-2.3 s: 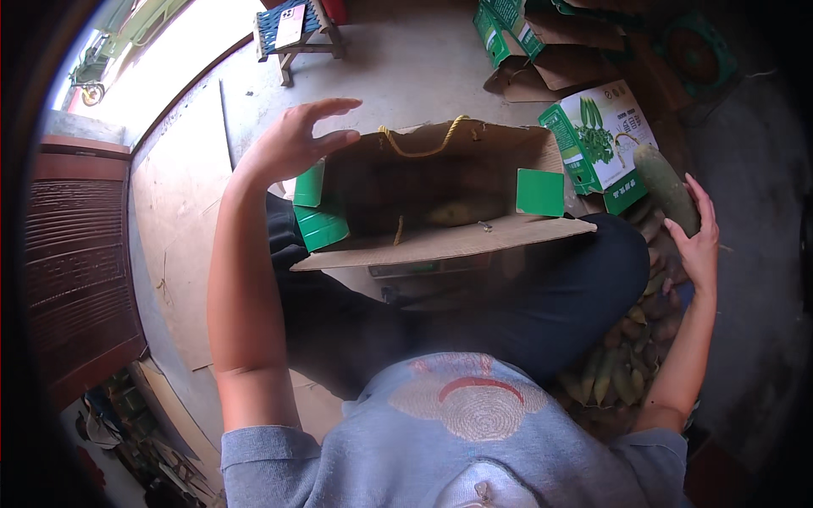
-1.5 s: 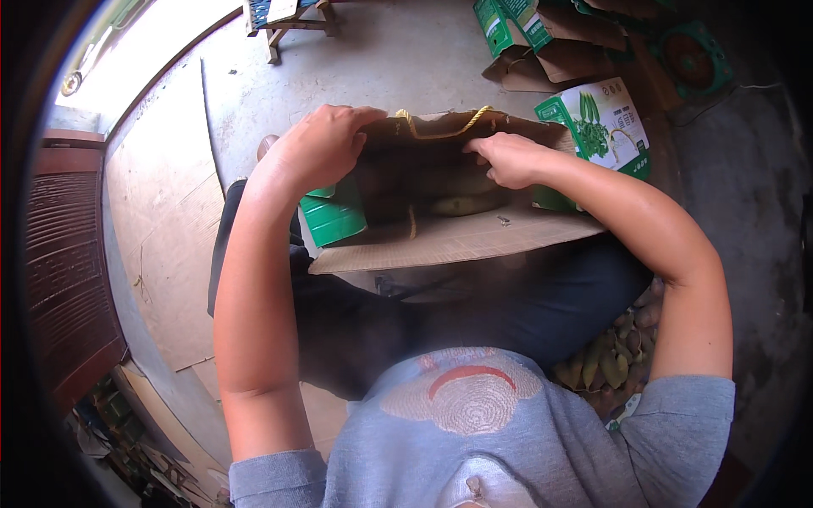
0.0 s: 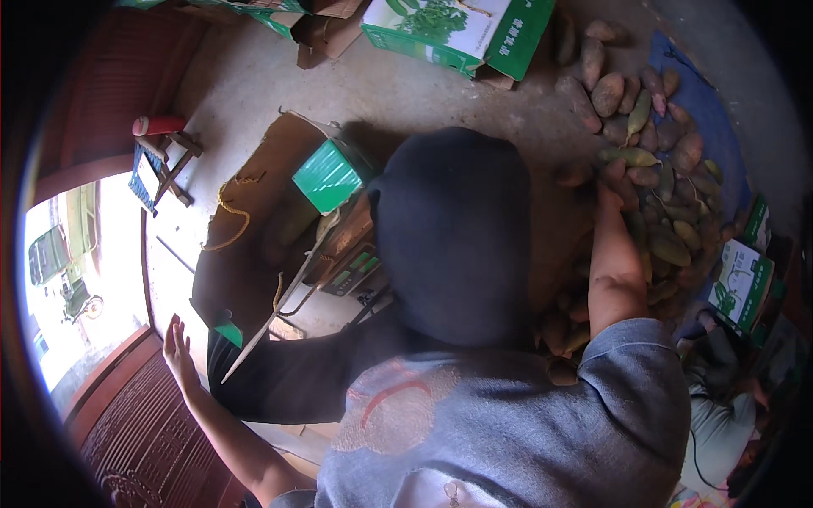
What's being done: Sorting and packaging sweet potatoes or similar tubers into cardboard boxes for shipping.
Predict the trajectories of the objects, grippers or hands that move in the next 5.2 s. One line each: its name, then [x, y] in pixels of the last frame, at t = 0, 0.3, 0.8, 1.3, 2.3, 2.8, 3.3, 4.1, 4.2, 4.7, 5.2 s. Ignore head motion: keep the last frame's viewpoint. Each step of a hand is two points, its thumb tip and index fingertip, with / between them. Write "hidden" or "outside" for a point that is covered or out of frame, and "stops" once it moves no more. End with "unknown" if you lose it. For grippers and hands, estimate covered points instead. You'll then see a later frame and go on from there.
open green cardboard box with yellow rope handles: [282, 241] [282, 241] [282, 241] [282, 241] [276, 257] [281, 251] stops
plump purple-brown tuber: hidden hidden hidden hidden [295, 245] [296, 264] stops
left hand: [173, 330]/[173, 319] [178, 337]/[178, 327] [162, 324]/[160, 311] [147, 283]/[145, 263] [198, 277]/[190, 257] [190, 286]/[180, 263] [168, 298]/[162, 278] [195, 315]/[194, 305] [193, 321]/[193, 311] [191, 317]/[188, 306] [181, 317]/[175, 303]
right hand: [591, 173]/[612, 196] [584, 183]/[605, 199] [552, 224]/[569, 225] [583, 177]/[572, 172] [251, 280]/[237, 248] [363, 18]/outside [560, 207]/[563, 200] [555, 156]/[574, 141] [553, 170]/[571, 153] [547, 198]/[559, 180] [542, 154]/[559, 131]

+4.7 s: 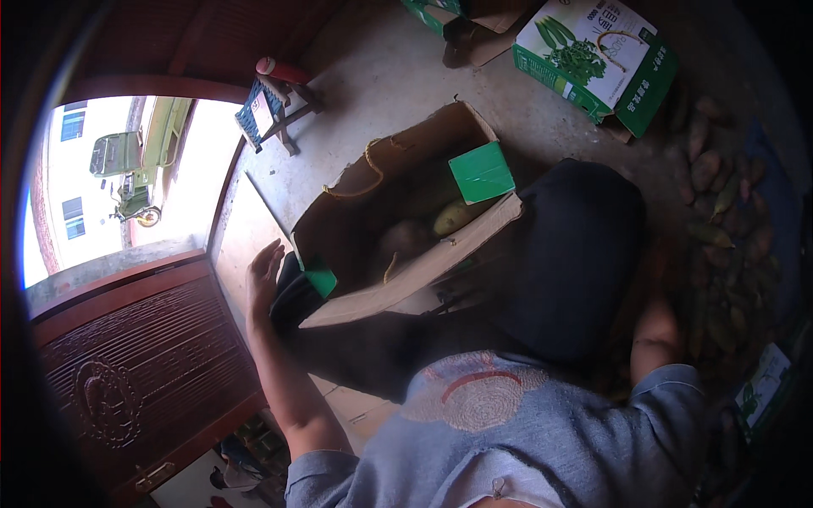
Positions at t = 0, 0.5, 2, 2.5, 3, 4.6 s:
left hand: [271, 254]/[270, 244] [266, 249]/[264, 234] [273, 213]/[273, 191] [237, 225]/[240, 218] [372, 506]/[370, 505] [241, 312]/[230, 289]
right hand: [624, 253]/[638, 239] [634, 209]/[652, 192] unknown

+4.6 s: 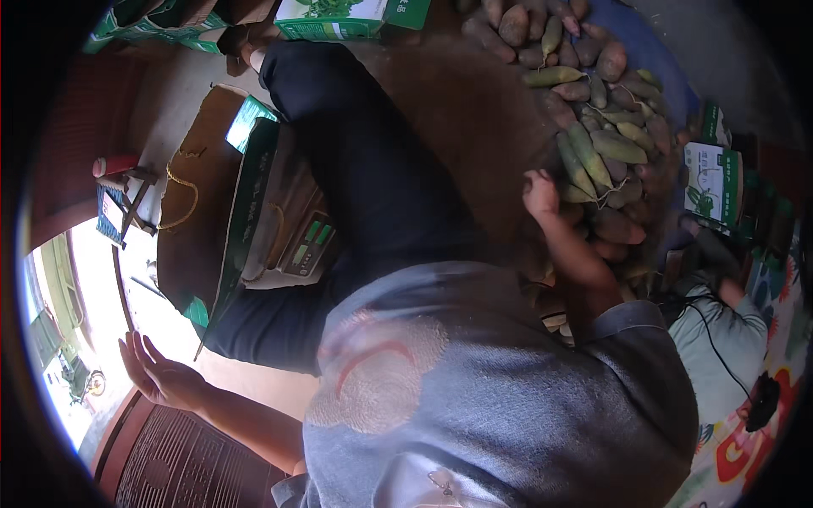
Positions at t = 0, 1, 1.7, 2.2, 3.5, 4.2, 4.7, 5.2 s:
thick pale green tuber: hidden [566, 192] [261, 167] [224, 176] stops
left hand: [137, 347]/[125, 332] [241, 381]/[242, 374] [184, 279]/[182, 270] [180, 287]/[179, 279] [178, 305]/[177, 297] [171, 302]/[173, 295] [172, 301]/[172, 294] [179, 297]/[176, 288]
right hand: [530, 186]/[529, 178] [546, 170]/[554, 151] [214, 184]/[187, 179] [266, 7]/outside [486, 206]/[482, 200] [576, 231]/[571, 220] [559, 262]/[550, 244] [527, 79]/[542, 46]

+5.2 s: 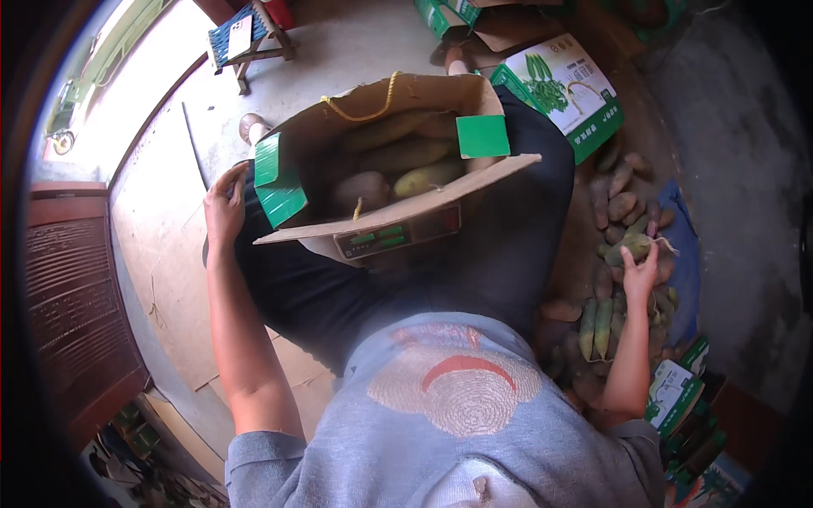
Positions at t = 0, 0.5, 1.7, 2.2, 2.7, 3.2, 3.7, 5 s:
open green cardboard box with yellow rope handles: [385, 159] [385, 159] [385, 159] [385, 159] [371, 156] [370, 155] [289, 152] [225, 414]
long green tuber: [406, 155] [406, 155] [406, 155] [406, 155] [406, 155] [402, 158] [337, 137] hidden
plump purple-brown tuber: [361, 193] [361, 193] [361, 193] [361, 193] [361, 193] [356, 190] [294, 175] hidden
tapered reddish tuber: [438, 127] [438, 127] [438, 127] [438, 127] [438, 127] [432, 126] [369, 92] hidden
olive green tuber with thin root: [631, 249] [431, 107] [369, 150] [369, 150] [369, 150] [367, 151] [299, 135] hidden
left hand: [244, 172]/[247, 161] [242, 179]/[244, 167] [253, 174]/[256, 160] [220, 168]/[224, 152] [251, 104]/[252, 81] [302, 119]/[300, 115] [216, 116]/[221, 123] [194, 411]/[188, 402]
right hand: [624, 251]/[646, 238] [432, 124]/[415, 74] [389, 118]/[365, 88] [493, 164]/[479, 104] [496, 174]/[484, 166] [478, 165]/[480, 170] [362, 98]/[355, 98] [239, 383]/[232, 385]

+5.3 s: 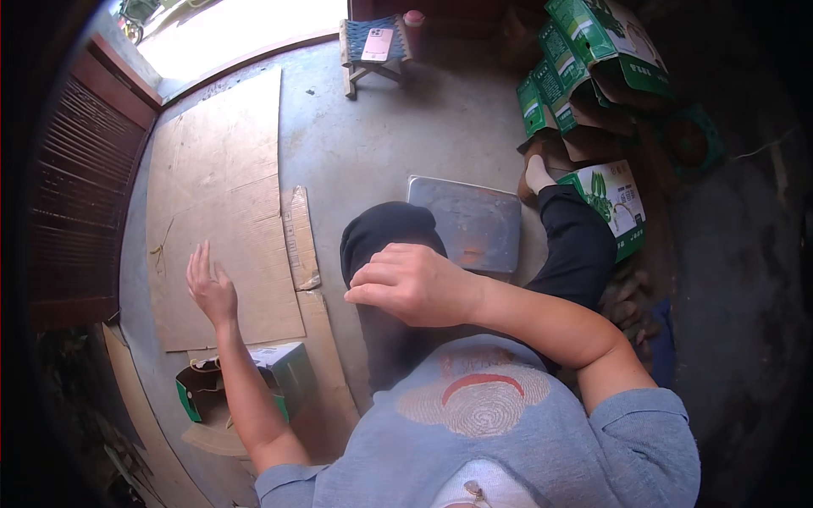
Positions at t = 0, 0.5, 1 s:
left hand: [216, 264]/[208, 241] [437, 132]/[447, 114] [433, 169]/[439, 161]
right hand: [376, 296]/[363, 294] [624, 227]/[626, 215] [535, 416]/[532, 411]

